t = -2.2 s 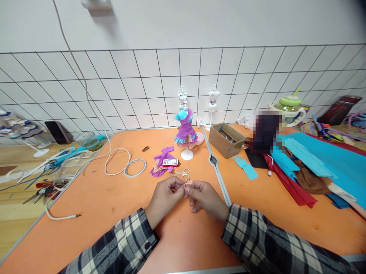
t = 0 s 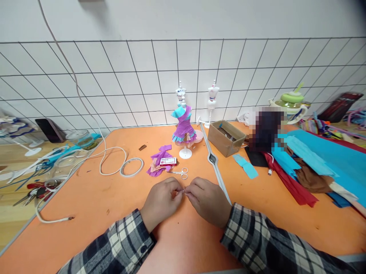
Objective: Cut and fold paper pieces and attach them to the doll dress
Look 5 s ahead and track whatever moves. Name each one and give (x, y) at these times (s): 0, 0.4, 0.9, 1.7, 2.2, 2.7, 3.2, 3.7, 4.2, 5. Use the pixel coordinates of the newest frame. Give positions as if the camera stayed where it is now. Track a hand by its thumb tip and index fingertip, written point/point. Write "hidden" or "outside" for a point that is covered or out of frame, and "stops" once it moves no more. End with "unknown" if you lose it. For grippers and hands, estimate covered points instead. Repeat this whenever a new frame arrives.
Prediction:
small peach and brown paper piece: (184, 191) (183, 187) (191, 205) (187, 200) (184, 183) (186, 186) (191, 190) (189, 203) (190, 188) (188, 189)
left hand: (180, 192)/(181, 195) (179, 185)/(180, 188) (184, 200)/(191, 205) (185, 199)/(182, 203) (180, 184)/(180, 188) (181, 187)/(181, 190) (185, 191)/(187, 193) (188, 205)/(189, 209) (180, 192)/(186, 184) (188, 191)/(187, 193)
right hand: (188, 193)/(186, 194) (188, 191)/(187, 194) (190, 198)/(191, 199) (191, 197)/(194, 203) (193, 190)/(187, 182) (186, 188)/(186, 190) (188, 190)/(190, 191) (187, 202)/(183, 193) (192, 189)/(193, 188) (192, 190)/(188, 182)

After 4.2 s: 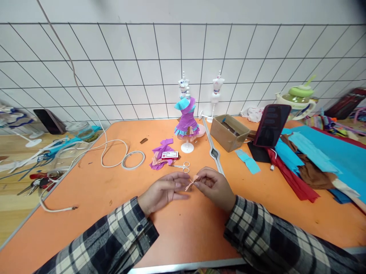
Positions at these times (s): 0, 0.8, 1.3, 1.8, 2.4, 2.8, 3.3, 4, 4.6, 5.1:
small peach and brown paper piece: (192, 182) (190, 183) (189, 183) (189, 189) (195, 193) (192, 190) (191, 183) (190, 187) (183, 178) (180, 174)
left hand: (182, 185)/(188, 177) (189, 185)/(189, 187) (187, 184)/(186, 185) (189, 192)/(186, 194) (190, 194)/(192, 196) (194, 192)/(193, 194) (190, 185)/(192, 184) (189, 189)/(188, 190) (181, 179)/(181, 166) (180, 177)/(171, 169)
right hand: (194, 183)/(195, 182) (194, 183)/(190, 175) (195, 186)/(190, 185) (195, 187)/(190, 191) (196, 186)/(195, 180) (190, 191)/(189, 189) (194, 182)/(193, 180) (194, 177)/(191, 175) (192, 169)/(188, 167) (198, 172)/(195, 174)

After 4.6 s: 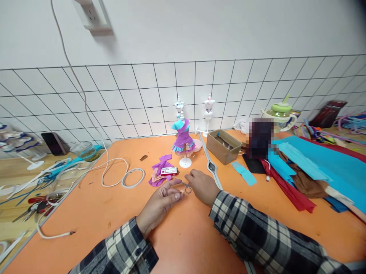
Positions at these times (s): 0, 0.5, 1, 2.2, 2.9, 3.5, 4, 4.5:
small peach and brown paper piece: (182, 193) (179, 190) (173, 185) (181, 195) (184, 200) stops
small metal scissors: (186, 186) (189, 183) (186, 195) (190, 204) (194, 207) (192, 207) (193, 207) (193, 203)
left hand: (181, 195)/(180, 182) (179, 192)/(171, 185) (173, 188)/(166, 182) (182, 196)/(170, 193) (185, 202)/(175, 194) (185, 202)/(174, 192) stops
right hand: (191, 184)/(188, 182) (198, 187)/(195, 189) (186, 207)/(187, 200) (187, 220)/(189, 212) (191, 226)/(191, 216) (190, 223)/(192, 217) (190, 223)/(194, 217) (193, 216)/(190, 203)

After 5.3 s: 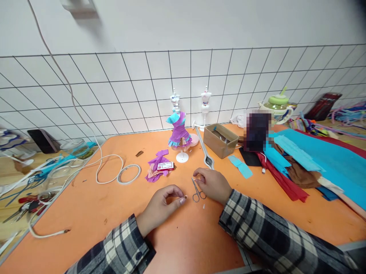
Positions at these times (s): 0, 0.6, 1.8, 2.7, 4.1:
small metal scissors: (197, 192) (190, 179) stops
left hand: (186, 198)/(183, 199) (195, 219)/(198, 199) (184, 195)/(185, 208) (185, 194)/(184, 197) (183, 191)/(182, 195)
right hand: (198, 181)/(195, 178) (209, 158)/(207, 160) (181, 197)/(184, 197) (184, 191)/(188, 191) (185, 193)/(185, 191)

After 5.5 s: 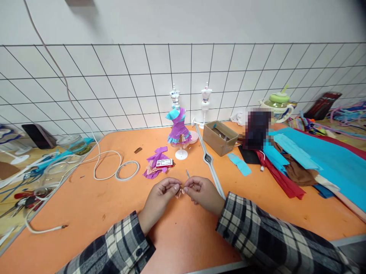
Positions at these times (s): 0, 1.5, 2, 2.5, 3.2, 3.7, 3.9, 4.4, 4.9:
left hand: (180, 185)/(181, 185) (184, 190)/(178, 177) (179, 187)/(176, 174) (185, 192)/(183, 195) (185, 191)/(182, 194) (186, 190)/(181, 195) (185, 189)/(181, 191) (188, 195)/(187, 196) (190, 196)/(185, 200)

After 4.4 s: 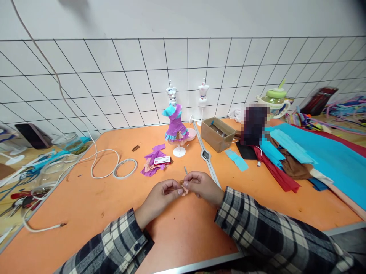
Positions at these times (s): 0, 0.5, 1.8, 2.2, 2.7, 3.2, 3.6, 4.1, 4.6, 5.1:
small peach and brown paper piece: (184, 188) (184, 186) (181, 141) (178, 141) stops
left hand: (185, 191)/(185, 192) (187, 192)/(183, 196) (177, 146)/(172, 147) (178, 146)/(175, 153) (180, 146)/(176, 153) stops
right hand: (182, 184)/(185, 184) (184, 183)/(182, 179) (186, 132)/(187, 133) (183, 135)/(184, 135) (184, 135)/(185, 136) (183, 134)/(192, 130) (184, 135)/(186, 136) (184, 135)/(191, 133) (186, 136)/(184, 136) (185, 140)/(190, 135)

